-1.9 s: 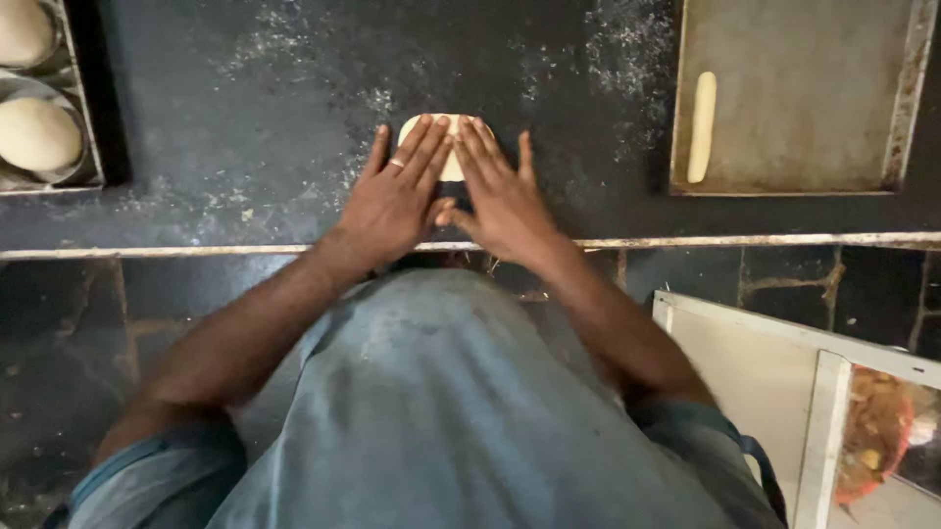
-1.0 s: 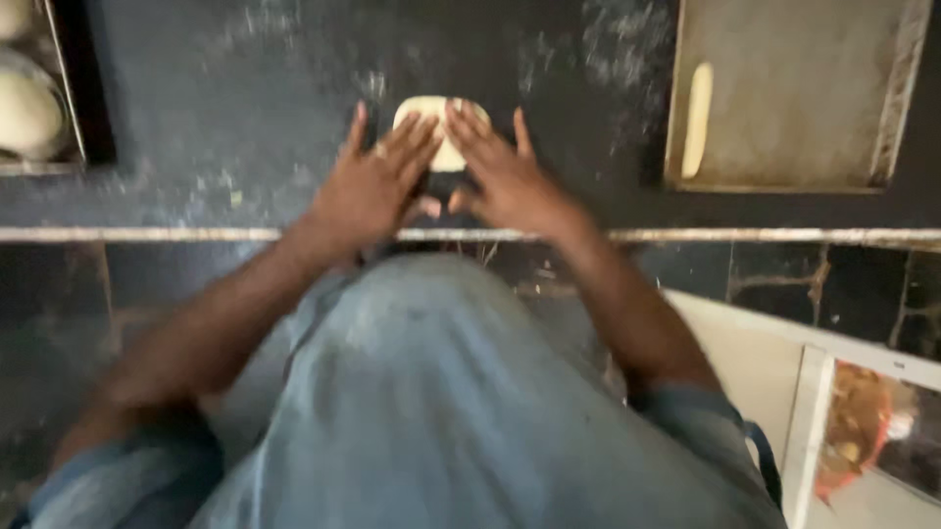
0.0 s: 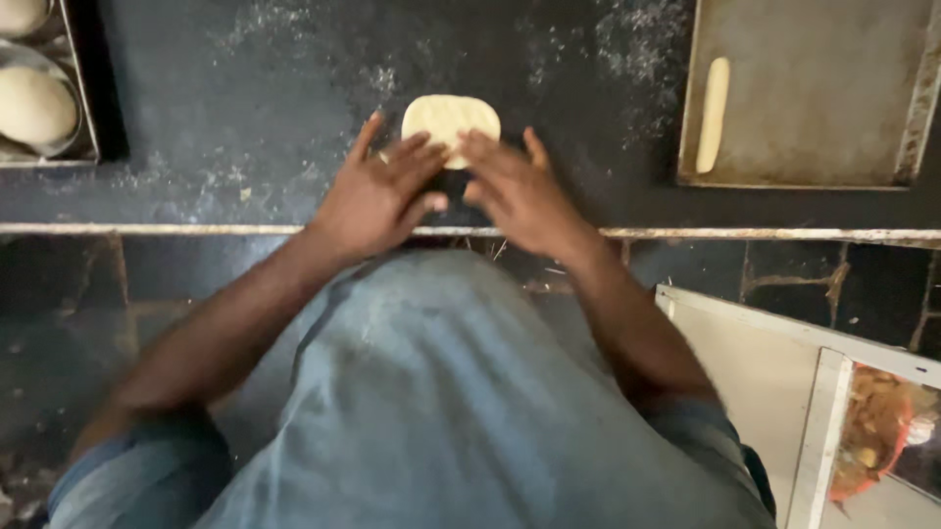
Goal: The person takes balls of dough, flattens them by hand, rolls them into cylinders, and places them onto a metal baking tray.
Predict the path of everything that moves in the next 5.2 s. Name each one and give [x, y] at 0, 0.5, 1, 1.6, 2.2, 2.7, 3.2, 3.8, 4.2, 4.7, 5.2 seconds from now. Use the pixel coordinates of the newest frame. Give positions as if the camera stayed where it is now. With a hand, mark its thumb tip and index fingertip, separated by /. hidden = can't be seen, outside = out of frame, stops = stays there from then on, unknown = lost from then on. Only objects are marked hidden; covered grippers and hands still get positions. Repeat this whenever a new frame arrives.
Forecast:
pale dough piece: [451, 132] [455, 133] [462, 140] [463, 134] [463, 149] [455, 136] [458, 133] [455, 135] [457, 139] stops
left hand: [439, 204]/[446, 150] [450, 111]/[442, 97] [431, 132]/[450, 102] [456, 179]/[453, 128] [442, 178]/[451, 133] [453, 181]/[450, 131] [449, 185]/[447, 130] [453, 201]/[449, 142] [454, 191]/[459, 143] [462, 207]/[454, 153] [463, 216]/[454, 153]
right hand: [472, 193]/[459, 148] [478, 109]/[471, 109] [489, 119]/[479, 106] [486, 173]/[467, 127] [482, 152]/[464, 132] [489, 148]/[472, 127] [484, 166]/[470, 131] [479, 180]/[464, 145] [484, 168]/[471, 142] [484, 177]/[471, 153] [478, 191]/[468, 155]

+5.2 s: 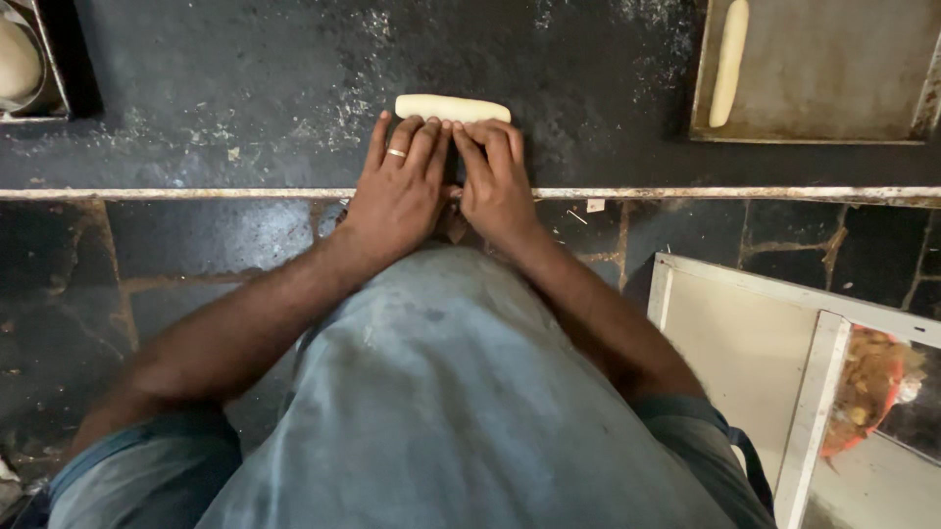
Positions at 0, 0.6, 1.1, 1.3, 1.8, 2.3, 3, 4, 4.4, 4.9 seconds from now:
pale dough piece: [453, 110] [449, 118] [454, 118] [452, 118] [456, 85] [459, 105] [461, 26] [466, 98] [465, 33] [469, 26]
left hand: [455, 191]/[444, 124] [441, 193]/[441, 134] [439, 189]/[443, 135] [438, 188]/[442, 131] [463, 118]/[448, 44] [477, 186]/[447, 98] [489, 12]/outside [452, 179]/[432, 78] [493, 63]/outside [501, 53]/outside
right hand: [470, 165]/[458, 126] [463, 178]/[455, 132] [463, 169]/[457, 127] [471, 180]/[459, 131] [447, 104]/[462, 42] [449, 149]/[464, 84] outside [519, 111]/[539, 47] [448, 44]/outside [476, 22]/outside

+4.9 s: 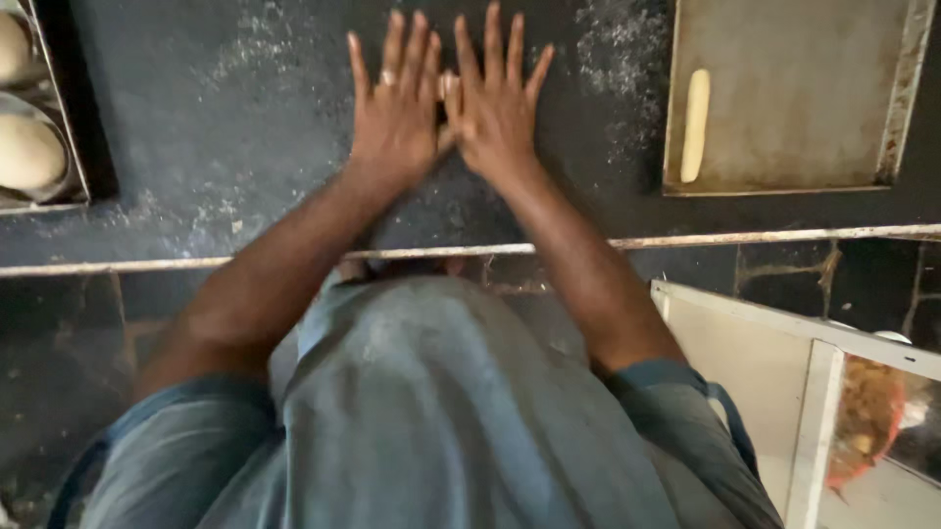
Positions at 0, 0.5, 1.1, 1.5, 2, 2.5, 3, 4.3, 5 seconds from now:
pale dough piece: [444, 88] [447, 90] [439, 156] [445, 89] [443, 59] [446, 78] [452, 158] [440, 124] [433, 148]
left hand: [476, 116]/[433, 34] [488, 156]/[437, 59] [433, 263]/[416, 172] [471, 130]/[426, 40] [482, 84]/outside [486, 115]/[440, 22] [433, 264]/[424, 178] [440, 213]/[430, 119] [405, 202]/[410, 141]
right hand: [452, 83]/[465, 27] [453, 95]/[468, 34] [485, 209]/[499, 147] [438, 95]/[460, 35] [463, 33]/outside [454, 60]/[471, 8] [509, 193]/[517, 142] [448, 167]/[457, 108] [460, 183]/[456, 135]

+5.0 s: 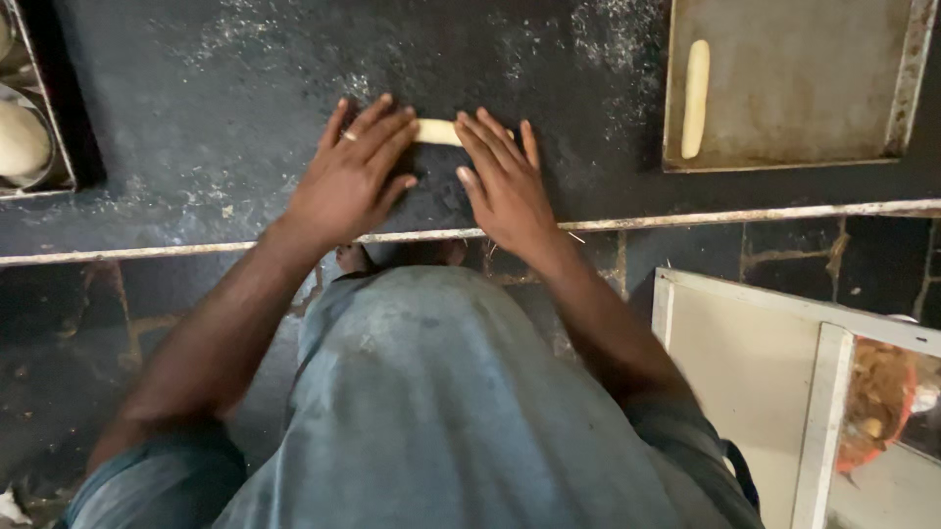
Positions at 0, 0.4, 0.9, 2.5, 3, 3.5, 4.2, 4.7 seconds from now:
pale dough piece: [437, 132] [452, 151] [485, 176] [775, 54] [734, 64] [784, 59] [784, 59] [752, 55]
pale dough log: [695, 98] [695, 98] [695, 98] [695, 98] [695, 98] [695, 98] [727, 50] [693, 54]
left hand: [409, 186]/[414, 125] [403, 168]/[409, 119] [436, 176]/[445, 149] unknown
right hand: [463, 168]/[460, 122] [494, 177]/[508, 125] [504, 204]/[514, 182] [734, 108]/[762, 101] [727, 109]/[748, 102] [688, 121]/[733, 85] [668, 96]/[710, 61] [736, 112]/[778, 82]

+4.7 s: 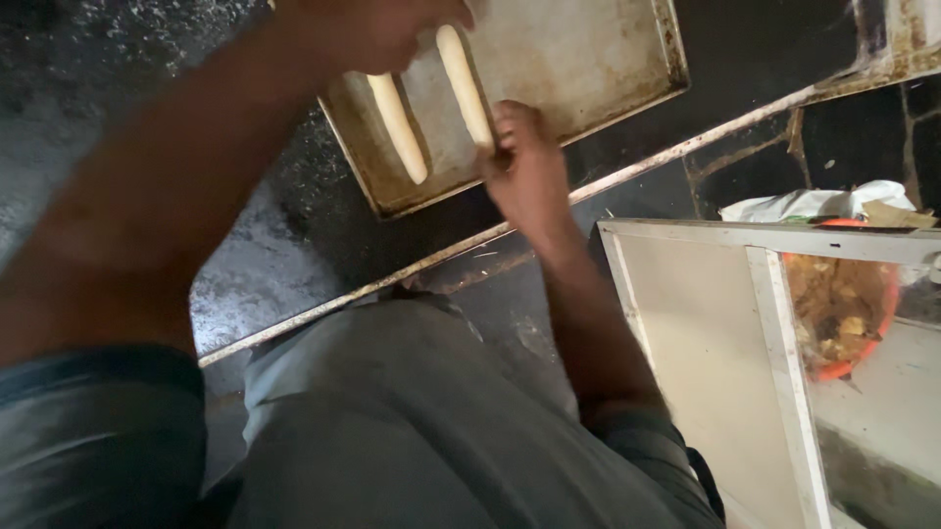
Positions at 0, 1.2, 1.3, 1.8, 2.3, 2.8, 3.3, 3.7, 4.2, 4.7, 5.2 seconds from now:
pale dough piece: [465, 88] [455, 111] stops
round pale dough piece: hidden hidden hidden outside outside outside outside outside outside [29, 334] [15, 338]
left hand: [415, 45]/[460, 16] [365, 53]/[364, 3] [231, 116]/[203, 79] outside outside outside outside outside outside outside outside
right hand: [483, 146]/[502, 105] [498, 156]/[524, 122] [510, 164]/[531, 140] [180, 263]/[177, 245] outside outside [121, 220]/[113, 174] [119, 338]/[116, 247] [25, 188]/outside [46, 218]/[29, 149] outside/[21, 148]

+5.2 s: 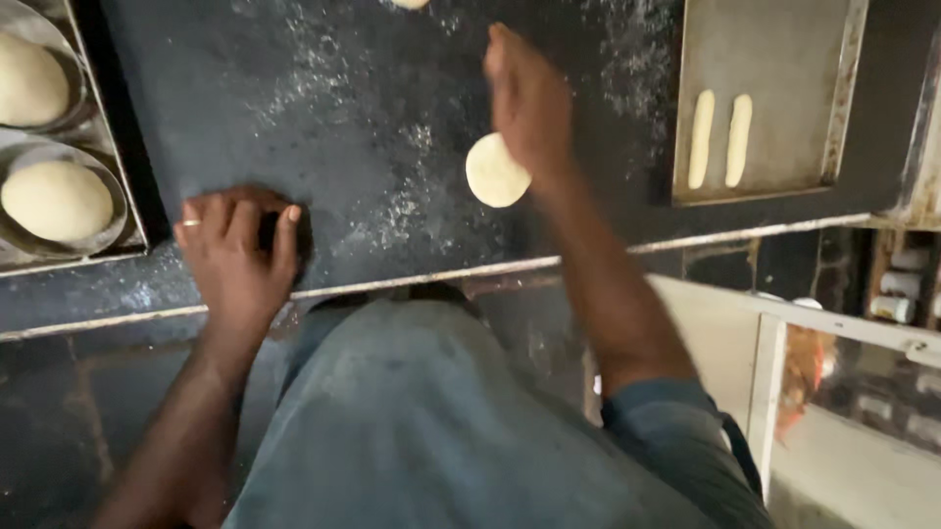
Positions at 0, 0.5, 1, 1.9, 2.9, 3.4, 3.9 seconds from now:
round pale dough piece: [498, 169] [503, 200] [508, 242] [493, 237] [504, 189] stops
left hand: [292, 206]/[275, 212] [308, 219]/[299, 218] [486, 214]/[480, 200] [455, 232]/[464, 213] [485, 216]/[473, 147] [471, 208]/[468, 144] [483, 228]/[477, 163]
right hand: [493, 55]/[491, 27] [514, 146]/[514, 127] [511, 198]/[514, 179] [501, 232]/[500, 206] [471, 245]/[482, 158] [486, 234]/[482, 159] [488, 239]/[488, 157]

